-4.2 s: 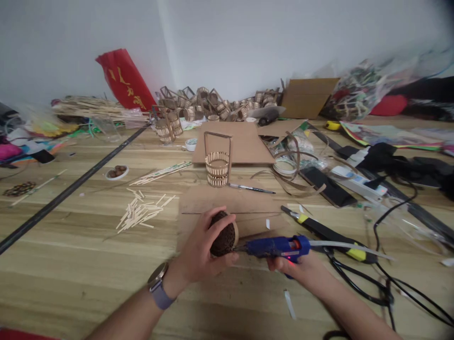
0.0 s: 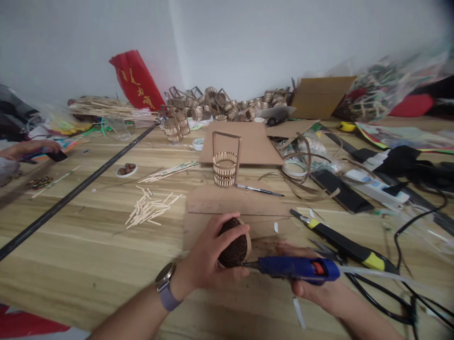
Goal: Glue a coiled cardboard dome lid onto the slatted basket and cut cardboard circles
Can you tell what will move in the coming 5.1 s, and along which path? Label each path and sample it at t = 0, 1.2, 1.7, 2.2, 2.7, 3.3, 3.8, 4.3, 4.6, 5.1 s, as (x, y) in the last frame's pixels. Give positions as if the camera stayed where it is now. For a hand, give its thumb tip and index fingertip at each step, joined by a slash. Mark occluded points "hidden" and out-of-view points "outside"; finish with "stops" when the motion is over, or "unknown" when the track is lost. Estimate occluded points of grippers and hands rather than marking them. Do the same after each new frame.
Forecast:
coiled cardboard dome lid: (233, 244) (233, 245) (234, 245) (230, 243) (228, 246) (228, 240) (226, 237) (244, 256) (247, 264) (251, 262)
blue hot glue gun: (297, 269) (298, 271) (296, 267) (294, 264) (304, 260) (305, 257) (310, 253) (309, 221) (309, 220) (312, 218)
left hand: (249, 277)/(249, 227) (249, 281)/(250, 228) (249, 281)/(250, 228) (244, 277)/(244, 223) (236, 274)/(246, 228) (235, 255)/(243, 225) (233, 241)/(240, 222) (257, 271)/(259, 243) (262, 299)/(263, 254) (264, 294)/(272, 256)

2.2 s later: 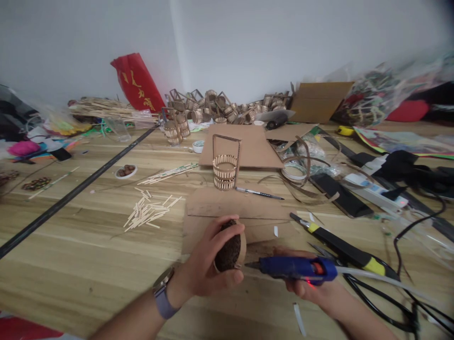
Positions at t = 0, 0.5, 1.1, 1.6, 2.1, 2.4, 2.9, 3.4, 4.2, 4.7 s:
coiled cardboard dome lid: (230, 247) (228, 251) (229, 245) (226, 241) (244, 260) (247, 269) (251, 267) (256, 265) (253, 269) (215, 248)
blue hot glue gun: (295, 269) (305, 266) (306, 262) (311, 258) (309, 225) (310, 224) (313, 222) (314, 223) (316, 222) (311, 223)
left hand: (245, 283)/(245, 227) (237, 280)/(247, 233) (235, 260)/(243, 229) (233, 246)/(240, 225) (257, 276)/(260, 248) (262, 305)/(264, 258) (264, 300)/(273, 261) (277, 297)/(267, 239) (255, 297)/(261, 244) (221, 259)/(216, 226)
right hand: (293, 285)/(277, 261) (302, 283)/(278, 258) (307, 280)/(289, 276) (316, 272)/(295, 280) (310, 217)/(294, 237) (308, 217)/(294, 234) (315, 216)/(301, 228) (318, 214)/(303, 231) (319, 212)/(305, 228) (311, 211)/(303, 227)

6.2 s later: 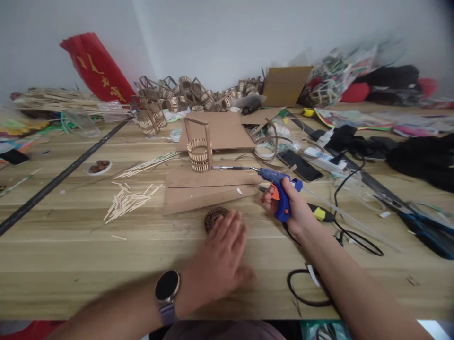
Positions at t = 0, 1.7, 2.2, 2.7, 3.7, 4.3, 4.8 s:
blue hot glue gun: (279, 184) (272, 198) (271, 198) (269, 199) (266, 193) (262, 206) (261, 211)
small coiled cardboard knob: hidden hidden hidden hidden (205, 193) (211, 197) (213, 201)
left hand: (253, 273)/(247, 229) (206, 191)/(205, 194) (118, 161)/(113, 157) (116, 162)/(112, 159) (206, 192)/(206, 187) (210, 197)/(211, 191) (216, 202)/(213, 195)
right hand: (281, 177)/(271, 189) (268, 196)/(264, 213) unknown

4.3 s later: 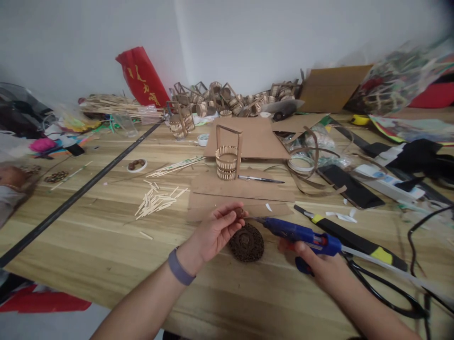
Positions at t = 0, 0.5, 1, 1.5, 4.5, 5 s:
left hand: (240, 214)/(240, 206) (247, 222)/(242, 211) (248, 223)/(244, 213) (248, 224)/(244, 213) (377, 223)/(369, 214) (241, 212)/(240, 206)
right hand: (289, 237)/(282, 248) (285, 242)/(291, 256) stops

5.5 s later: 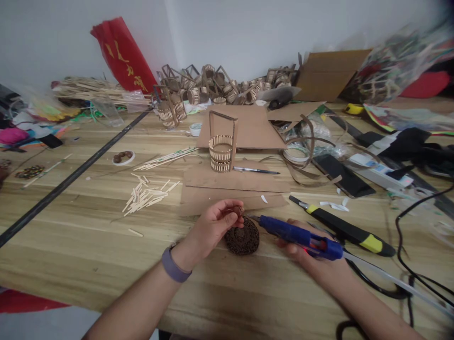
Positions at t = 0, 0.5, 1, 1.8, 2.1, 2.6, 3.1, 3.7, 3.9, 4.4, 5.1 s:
right hand: (282, 244)/(285, 249) (280, 242)/(291, 252) (281, 243)/(290, 251) (283, 241)/(296, 251) (282, 241)/(294, 252) (284, 244)/(293, 252) (286, 243)/(294, 250) (287, 241)/(299, 254) (286, 241)/(298, 254) (284, 241)/(296, 253) (283, 241)/(294, 251)

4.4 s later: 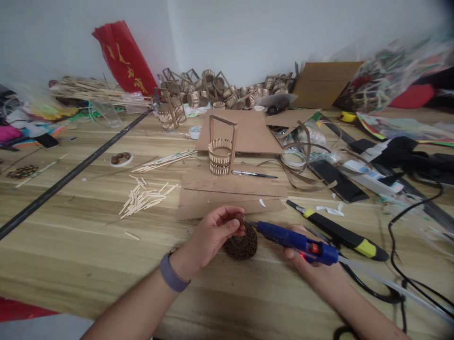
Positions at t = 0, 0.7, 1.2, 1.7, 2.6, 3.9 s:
blue hot glue gun: (297, 243) (297, 243) (296, 244) (297, 244) (298, 242) (292, 204)
left hand: (245, 222)/(243, 213) (244, 221)/(243, 212) (244, 222)/(243, 212) (244, 222)/(243, 212) (244, 223)/(244, 212) (236, 238)/(251, 233)
right hand: (282, 245)/(294, 258) (281, 245)/(292, 256) (280, 247)/(286, 255) (279, 247)/(292, 258) (279, 243)/(293, 257) (295, 237)/(289, 214)

